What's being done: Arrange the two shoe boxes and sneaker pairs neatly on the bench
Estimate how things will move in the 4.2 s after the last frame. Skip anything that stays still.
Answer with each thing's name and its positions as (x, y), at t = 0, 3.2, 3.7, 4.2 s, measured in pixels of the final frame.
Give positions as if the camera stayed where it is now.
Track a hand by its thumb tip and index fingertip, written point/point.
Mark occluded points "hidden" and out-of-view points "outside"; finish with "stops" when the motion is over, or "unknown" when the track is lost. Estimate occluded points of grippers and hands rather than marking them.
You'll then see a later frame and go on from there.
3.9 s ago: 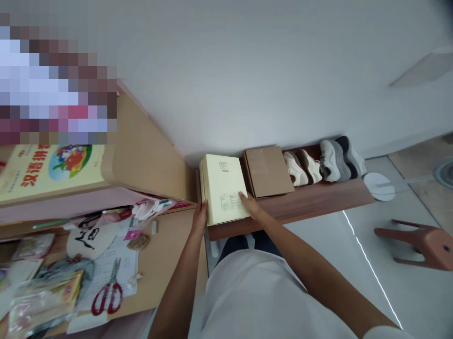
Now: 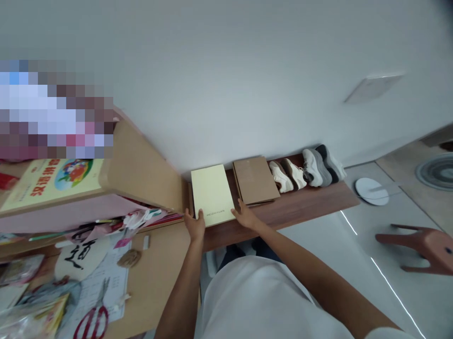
left hand: (201, 209)/(189, 206) (247, 199)/(248, 202) (245, 196)/(240, 195) unknown
right hand: (230, 208)/(235, 199) (275, 186)/(270, 178) (276, 184)/(272, 177) (266, 190)/(265, 184)

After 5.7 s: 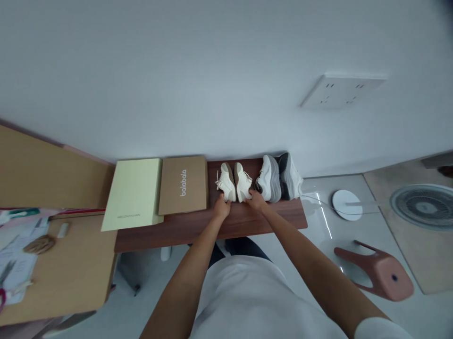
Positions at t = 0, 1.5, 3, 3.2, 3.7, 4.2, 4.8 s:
left hand: (230, 202)/(227, 195) (226, 198)/(227, 191) (278, 202)/(275, 199) (279, 199)/(276, 196) (278, 198)/(276, 195) (256, 221)/(260, 216) (121, 232)/(119, 226)
right hand: (244, 202)/(245, 196) (238, 199)/(238, 193) (291, 199)/(291, 196) (290, 197)/(290, 194) (290, 194)/(288, 193) (271, 203)/(270, 196) (174, 236)/(172, 225)

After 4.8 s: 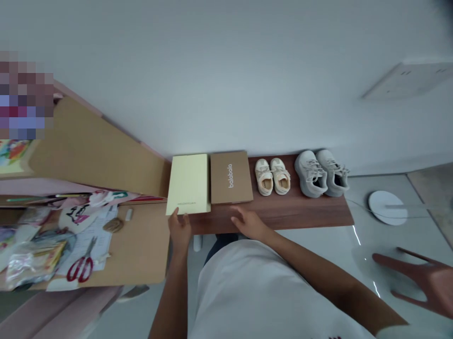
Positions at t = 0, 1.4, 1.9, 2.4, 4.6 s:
left hand: (186, 214)/(182, 209) (187, 216)/(179, 200) (226, 197)/(221, 188) (247, 214)/(252, 199) (307, 195)/(300, 185)
right hand: (233, 219)/(229, 209) (231, 200)/(238, 192) (251, 190)/(252, 187) (246, 201)/(240, 202) (351, 181)/(348, 181)

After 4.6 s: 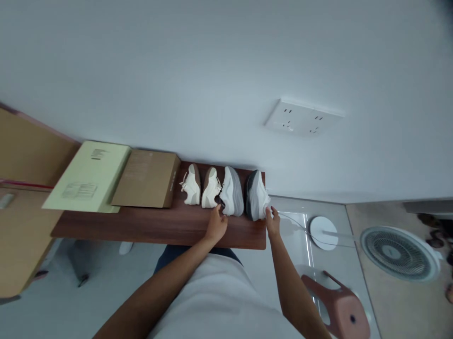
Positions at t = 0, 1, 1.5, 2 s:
left hand: (223, 216)/(221, 204) (195, 222)/(186, 207) (58, 217)/(65, 204) (48, 211)/(53, 197)
right hand: (269, 209)/(271, 208) (220, 220)/(226, 207) (120, 211)/(132, 190) (129, 208)/(144, 191)

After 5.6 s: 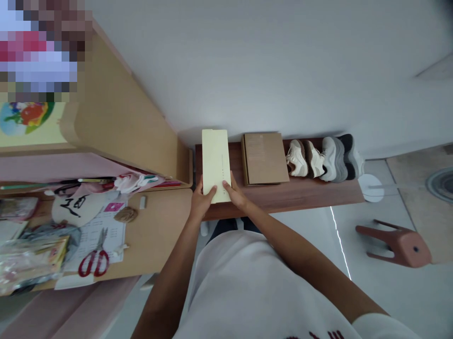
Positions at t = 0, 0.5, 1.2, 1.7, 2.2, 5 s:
left hand: (216, 187)/(207, 176) (207, 176)/(217, 180) (199, 182)/(195, 182) (202, 183)/(193, 179) (201, 181)/(198, 177) (250, 178)/(249, 180)

